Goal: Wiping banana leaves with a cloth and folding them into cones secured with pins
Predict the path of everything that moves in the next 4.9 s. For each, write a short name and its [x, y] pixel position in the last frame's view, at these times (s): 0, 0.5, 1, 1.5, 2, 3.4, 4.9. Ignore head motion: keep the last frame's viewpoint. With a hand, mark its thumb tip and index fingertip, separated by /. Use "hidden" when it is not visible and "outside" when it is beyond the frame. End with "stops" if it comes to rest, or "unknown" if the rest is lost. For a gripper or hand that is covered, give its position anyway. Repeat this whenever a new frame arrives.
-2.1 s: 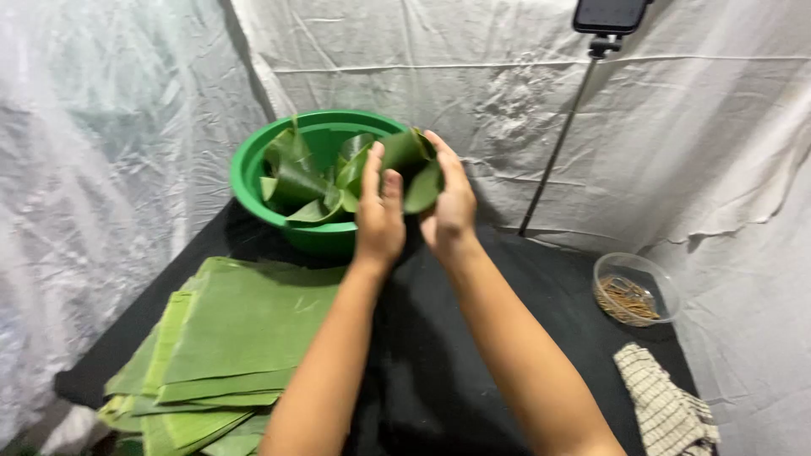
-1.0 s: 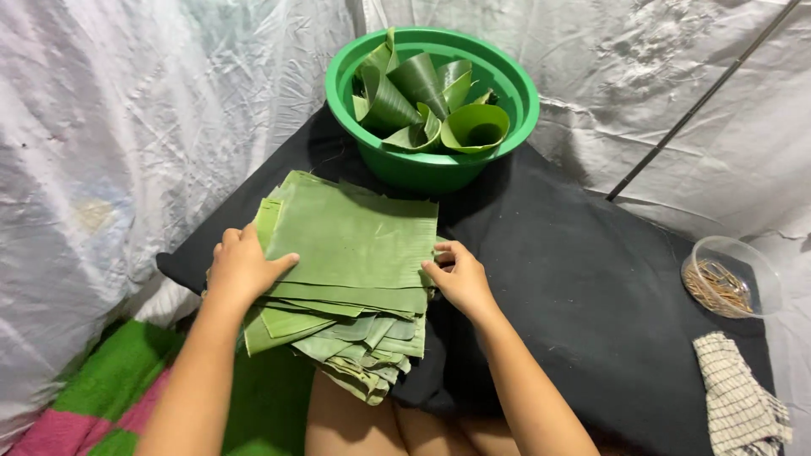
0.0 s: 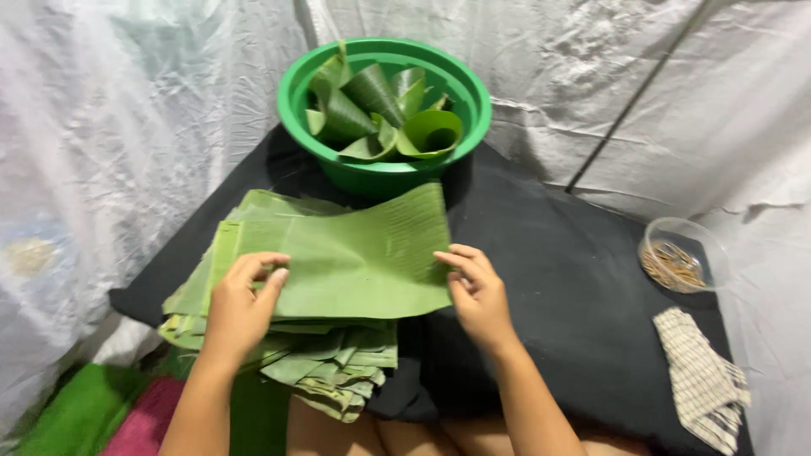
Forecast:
flat rectangular banana leaf: [355, 260] [606, 336] [638, 347] stops
white checkered cloth: [701, 377] [701, 377] [703, 342] [517, 289] [624, 312] [521, 340] [585, 307]
left hand: [284, 273]/[287, 260] [492, 348]/[492, 328] [508, 348]/[507, 316] [504, 352]/[499, 324] [508, 361]/[502, 321] [493, 374]/[495, 325] [498, 373]/[495, 331]
right hand: [454, 278]/[437, 257] [656, 371]/[646, 340] [706, 369]/[713, 340] [508, 302]/[508, 280] [621, 316]/[624, 292] [514, 354]/[518, 328] [581, 300]/[585, 279]

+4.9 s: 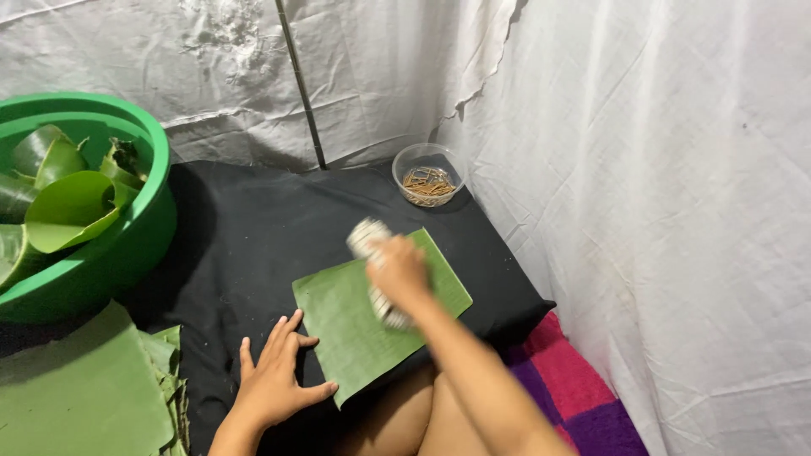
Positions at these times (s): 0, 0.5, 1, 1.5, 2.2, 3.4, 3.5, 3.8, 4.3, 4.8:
white checkered cloth: [380, 269] [376, 293] [336, 323] [410, 293] [384, 319] [406, 265] [386, 282] [380, 294] [410, 246] [319, 268]
left hand: [335, 387]/[316, 347] [336, 390]/[315, 348] [338, 389]/[316, 343] [337, 390]/[316, 345] [335, 392]/[315, 346] [334, 392]/[315, 345] [320, 385]/[317, 360] [395, 326]/[377, 285] [428, 278]/[415, 259] [342, 297]/[325, 281]
right hand: [375, 264]/[371, 243] [365, 288]/[367, 264] [330, 327]/[328, 300] [403, 295]/[400, 270] [377, 320]/[369, 296] [395, 251]/[395, 232] [381, 257]/[379, 239] [435, 261]/[420, 253] [446, 258]/[438, 226] [447, 243]/[446, 220]

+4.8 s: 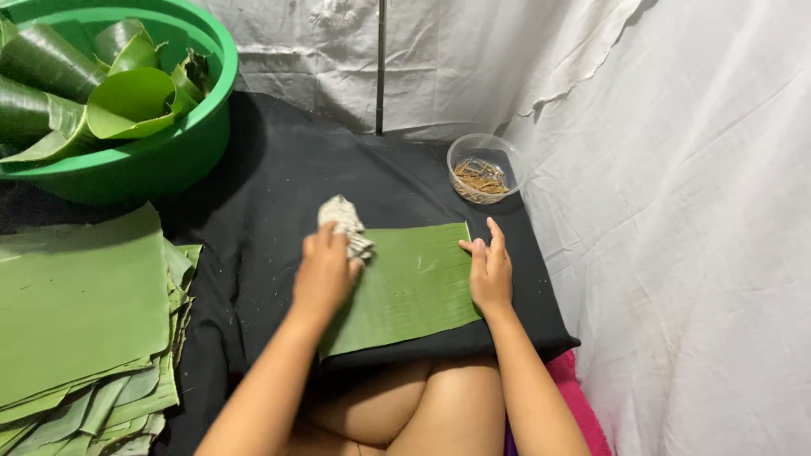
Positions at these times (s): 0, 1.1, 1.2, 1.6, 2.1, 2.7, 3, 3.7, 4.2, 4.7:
white checkered cloth: [343, 231] [449, 283] [452, 285] [376, 305] [417, 285] [342, 278] [387, 266] [336, 238] [443, 253] [327, 255]
left hand: [357, 267]/[345, 245] [462, 302]/[462, 279] [471, 308]/[467, 284] [389, 333]/[387, 306] [426, 307]/[428, 283] [349, 294]/[349, 273] [391, 275]/[392, 257] [337, 240]/[327, 237] [444, 272]/[436, 263] [330, 263]/[319, 259]
right hand: [479, 244]/[486, 220] [477, 242]/[478, 226] [471, 243]/[475, 227] [464, 253]/[473, 232] [468, 253]/[470, 232] [468, 253]/[464, 238] [466, 252]/[464, 239] [463, 253]/[459, 251] stops

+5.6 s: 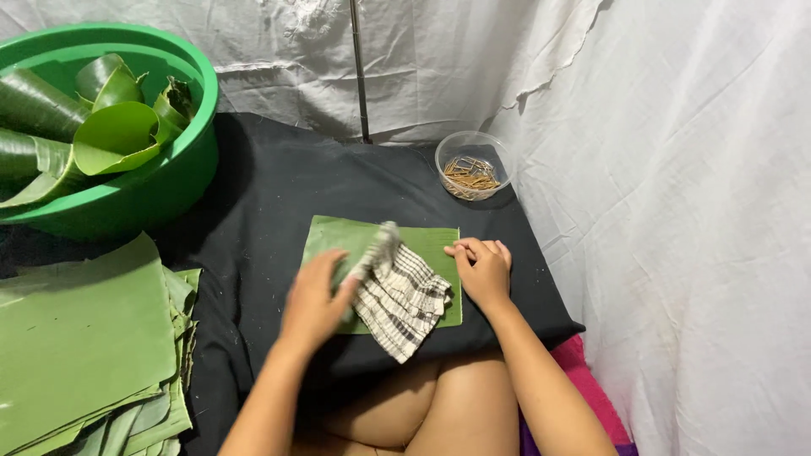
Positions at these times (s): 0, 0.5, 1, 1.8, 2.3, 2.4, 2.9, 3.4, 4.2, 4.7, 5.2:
flat rectangular banana leaf: [378, 272] [378, 272] [378, 272] [378, 272] [378, 272] [378, 272] [378, 272] [371, 282] [352, 297] [324, 286] [324, 286]
white checkered cloth: [398, 291] [370, 270] [452, 256] [391, 245] [347, 278] [329, 291] [438, 276] [507, 271] [507, 271] [508, 269] [303, 273]
left hand: [354, 281]/[346, 254] [322, 291]/[315, 273] [330, 295]/[322, 273] [320, 297]/[316, 282] [314, 291]/[317, 286] [305, 296]/[313, 295] [309, 299]/[321, 280] [340, 345]/[332, 300] [276, 261]/[258, 244] [321, 326]/[302, 276] [299, 340]/[277, 288]
right hand: [458, 249]/[453, 248] [331, 290]/[331, 262] [434, 244]/[434, 234] [377, 236]/[379, 218] [363, 264]/[359, 250] [319, 280]/[311, 264] [429, 270]/[423, 251] [424, 314]/[423, 289] [430, 238]/[435, 228] [495, 260]/[494, 242] [292, 259]/[289, 247]

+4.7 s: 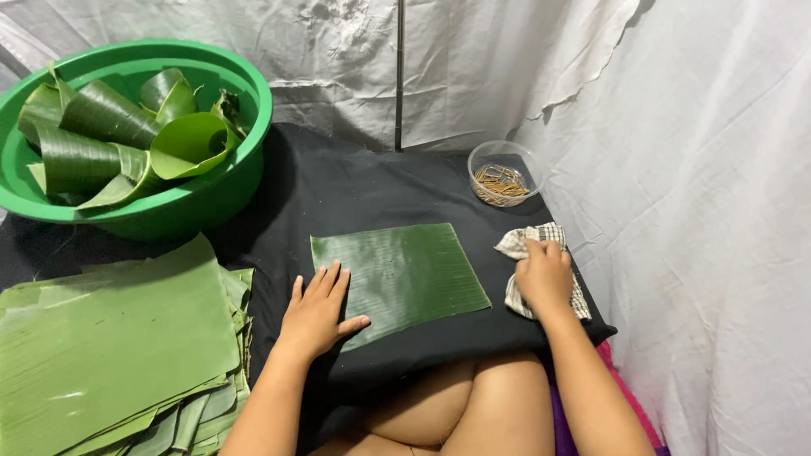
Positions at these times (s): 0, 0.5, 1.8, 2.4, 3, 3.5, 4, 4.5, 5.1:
white checkered cloth: [542, 269] [355, 270] [450, 258] [359, 307] [488, 267] [349, 264] [449, 243] [389, 282] [359, 305]
left hand: [368, 322]/[346, 275] [347, 335]/[324, 286] [340, 342]/[323, 282] [326, 332]/[328, 285] [340, 345]/[327, 284] [338, 342]/[322, 282] [336, 343]/[322, 282] [333, 347]/[323, 284] [318, 342]/[324, 285]
right hand: [528, 260]/[526, 243] [339, 258]/[335, 247] [441, 253]/[434, 229] [326, 304]/[332, 273] [476, 262]/[472, 236] [322, 260]/[317, 239] [442, 237]/[430, 205] [358, 290]/[362, 250] [340, 294]/[342, 264]

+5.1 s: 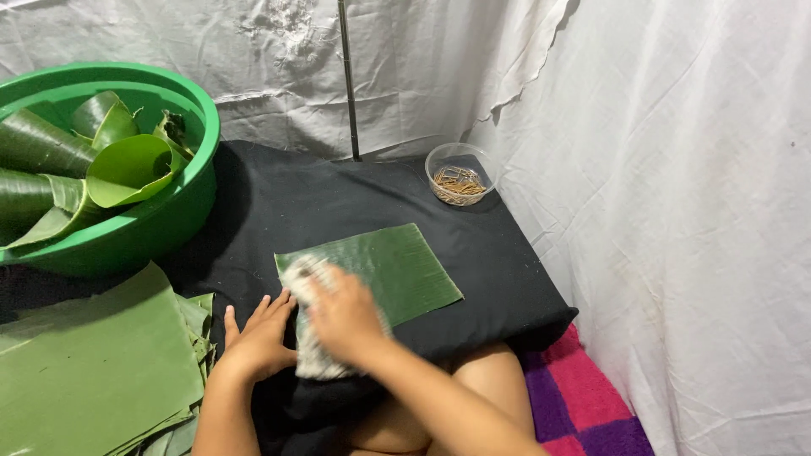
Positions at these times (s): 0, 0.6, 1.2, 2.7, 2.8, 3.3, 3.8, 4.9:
white checkered cloth: [329, 317] [433, 276] [388, 275] [370, 275] [335, 283] [418, 277] [315, 313] [447, 254]
left hand: [291, 359]/[294, 301] [307, 362]/[294, 300] [428, 301]/[399, 261] [386, 285]/[377, 266] [347, 290]/[338, 272] [442, 283]/[426, 263] [330, 315]/[314, 297] [356, 317]/[325, 295]
right hand: [310, 308]/[309, 277] [425, 281]/[409, 256] [429, 244]/[415, 227] [434, 238]/[423, 239] [434, 238]/[422, 239] [437, 236]/[426, 236] [427, 242]/[420, 239] [440, 262]/[416, 246]

